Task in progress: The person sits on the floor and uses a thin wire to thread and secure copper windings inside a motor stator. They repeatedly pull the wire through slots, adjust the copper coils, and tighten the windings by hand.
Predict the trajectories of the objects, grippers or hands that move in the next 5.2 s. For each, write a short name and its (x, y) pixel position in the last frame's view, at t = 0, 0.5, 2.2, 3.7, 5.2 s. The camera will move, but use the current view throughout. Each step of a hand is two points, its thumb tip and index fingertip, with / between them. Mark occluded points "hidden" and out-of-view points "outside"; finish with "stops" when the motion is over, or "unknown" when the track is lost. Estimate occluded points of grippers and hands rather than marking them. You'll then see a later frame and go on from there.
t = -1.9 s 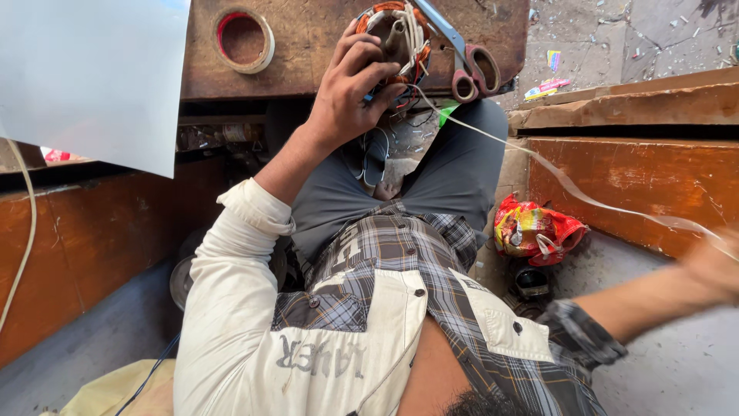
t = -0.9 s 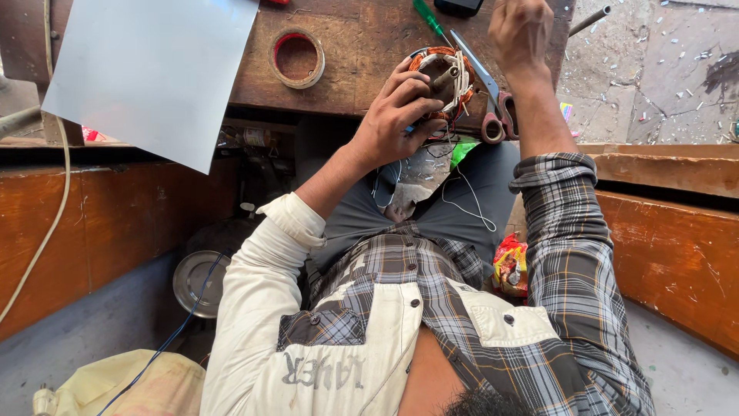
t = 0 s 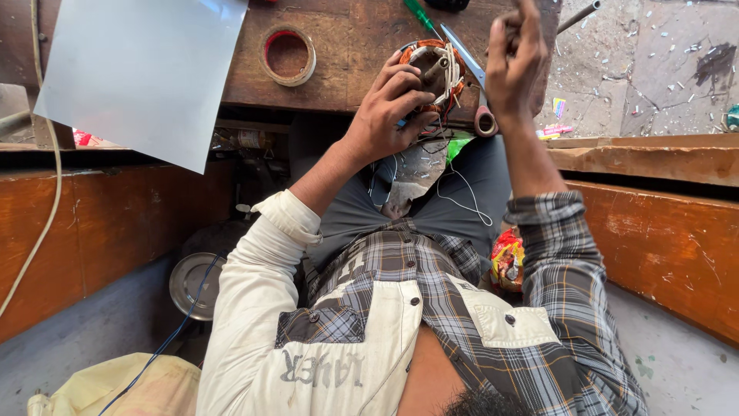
thin white binding thread: (471, 201) (444, 139) hidden (532, 219) (456, 114)
left hand: (436, 118)/(432, 100) (435, 119)/(432, 101) (431, 117)/(428, 99) (415, 121)/(421, 96) (425, 122)/(395, 72)
right hand: (502, 25)/(509, 7) (466, 126)/(455, 112) unknown

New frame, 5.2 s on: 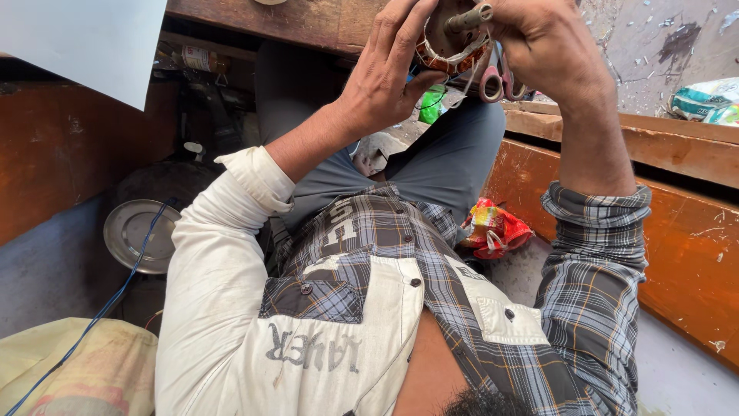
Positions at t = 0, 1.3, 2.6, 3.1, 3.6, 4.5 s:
thin white binding thread: (476, 72) (483, 81) (471, 64) (466, 56) (479, 113) (470, 73)
left hand: (441, 77)/(423, 8) (434, 71)/(464, 54) (436, 73)/(454, 51) (438, 73)/(464, 45) (439, 76)/(461, 61) (431, 83)/(469, 61)
right hand: (492, 27)/(474, 21) (495, 89)/(495, 82) (470, 73)/(481, 71) (470, 68)/(475, 72) (468, 67)/(473, 51) (473, 87)/(476, 83)

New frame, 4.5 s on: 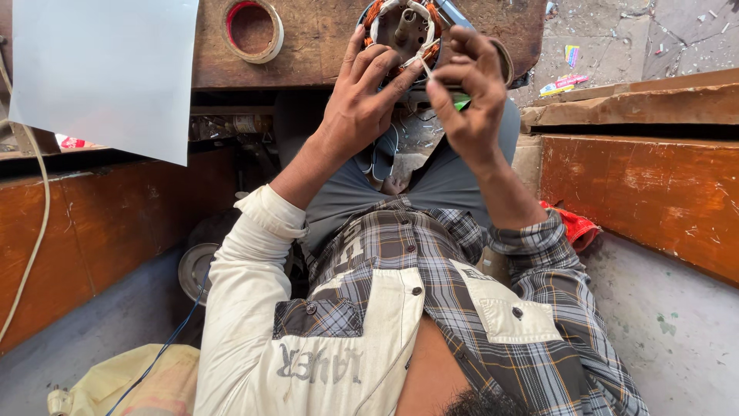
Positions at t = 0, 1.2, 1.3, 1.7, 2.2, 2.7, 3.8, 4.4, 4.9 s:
copper-wound motor stator: (402, 35) (398, 36) (399, 38) (401, 42) (410, 50) (406, 57) (405, 58) (413, 56) (409, 52)
thin white binding thread: (427, 72) (420, 73) (413, 79) (413, 82) (409, 88) (420, 86) (447, 145) (448, 75) hidden
left hand: (396, 89)/(421, 61) (401, 86)/(409, 51) (391, 91)/(405, 56) (401, 91)/(405, 56) (392, 91)/(397, 61) (395, 80)/(393, 62) (387, 82)/(407, 61) (413, 86)/(390, 35) (411, 87)/(367, 29)
right hand: (433, 84)/(436, 80) (429, 77)/(433, 82) (424, 83)/(427, 90) (417, 87)/(422, 107) (417, 93)/(423, 118) (436, 90)/(434, 95) (511, 74)/(514, 65) (488, 0)/(490, 27) (497, 11)/(495, 23)

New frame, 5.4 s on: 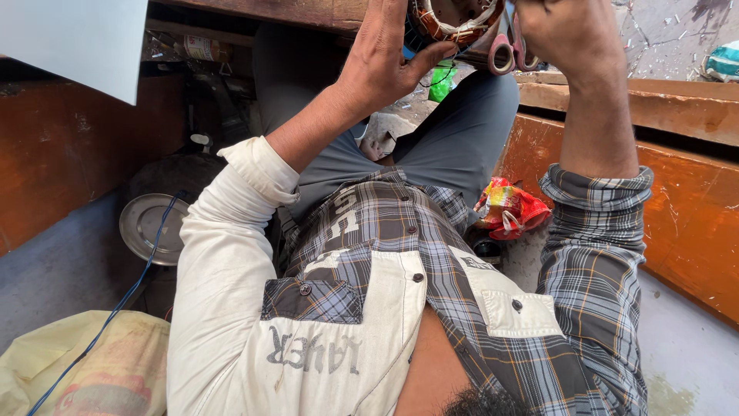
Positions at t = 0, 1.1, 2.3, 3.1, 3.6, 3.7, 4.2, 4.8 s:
copper-wound motor stator: (455, 17) (465, 20) (454, 6) (458, 5) (463, 9) (464, 6) (464, 9) (456, 1)
thin white binding thread: hidden (481, 78) (493, 49) (492, 34) (487, 50) (481, 48) (485, 43) (502, 30)
left hand: (446, 56)/outside (432, 50)/(469, 26) (428, 40)/(472, 17) (439, 50)/(464, 30) (441, 48)/(470, 29) (441, 48)/(470, 29) (443, 48)/(471, 32) (449, 43)/(459, 24)
right hand: outside/(523, 3) (506, 144)/(509, 145) (574, 74)/(538, 92) (474, 35)/(480, 41) (480, 52)/(484, 54) (474, 53)/(475, 58) (483, 46)/(473, 58) (489, 30)/(487, 28)

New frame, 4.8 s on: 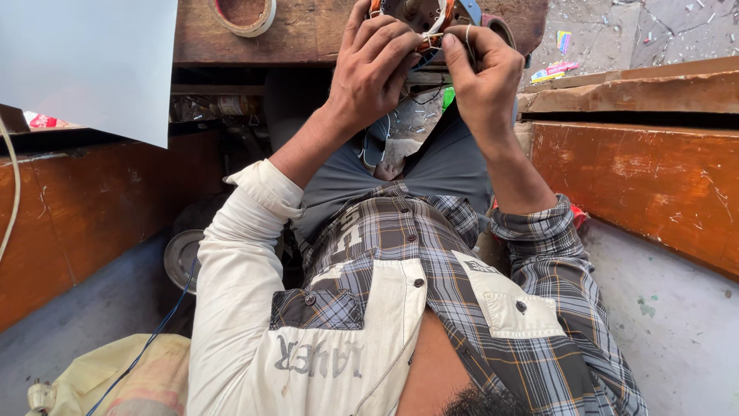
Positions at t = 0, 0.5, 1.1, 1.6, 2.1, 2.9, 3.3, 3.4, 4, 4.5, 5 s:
copper-wound motor stator: (413, 16) (416, 20) (422, 25) (427, 26) (427, 25) (428, 25) (428, 25) (428, 27) stops
thin white binding thread: (464, 35) (462, 31) (451, 42) (450, 52) (450, 49) (456, 43) (447, 47) (447, 48) (450, 40) (466, 71) (435, 64)
right hand: (451, 37)/(450, 36) (446, 32)/(444, 30) (438, 44)/(440, 30) (434, 54)/(442, 46) (430, 53)/(436, 50) (442, 46)/(445, 30) (436, 49)/(441, 29) (437, 49)/(442, 29) (434, 45)/(446, 47) (446, 74)/(451, 67) (441, 73)/(437, 102)

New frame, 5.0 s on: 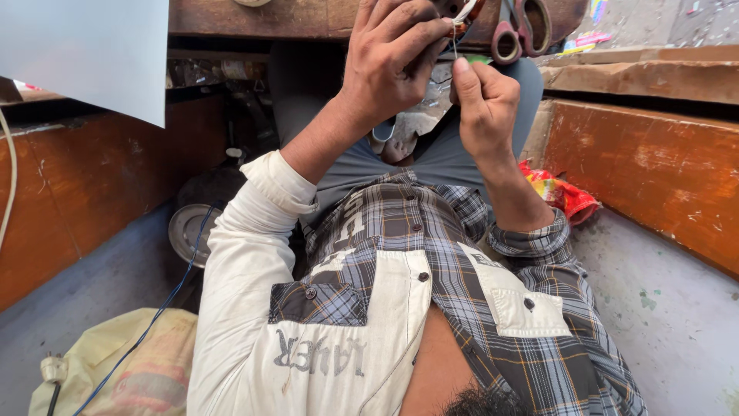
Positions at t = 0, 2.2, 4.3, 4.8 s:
copper-wound motor stator: (455, 12) (439, 21) stops
thin white binding thread: (455, 49) (598, 99) hidden (453, 38)
left hand: (442, 39)/(447, 23) (425, 45)/(420, 33) (425, 42)/outside (426, 44)/outside
right hand: (462, 59)/(454, 91) outside (487, 4)/(495, 1) (471, 44)/(483, 47)

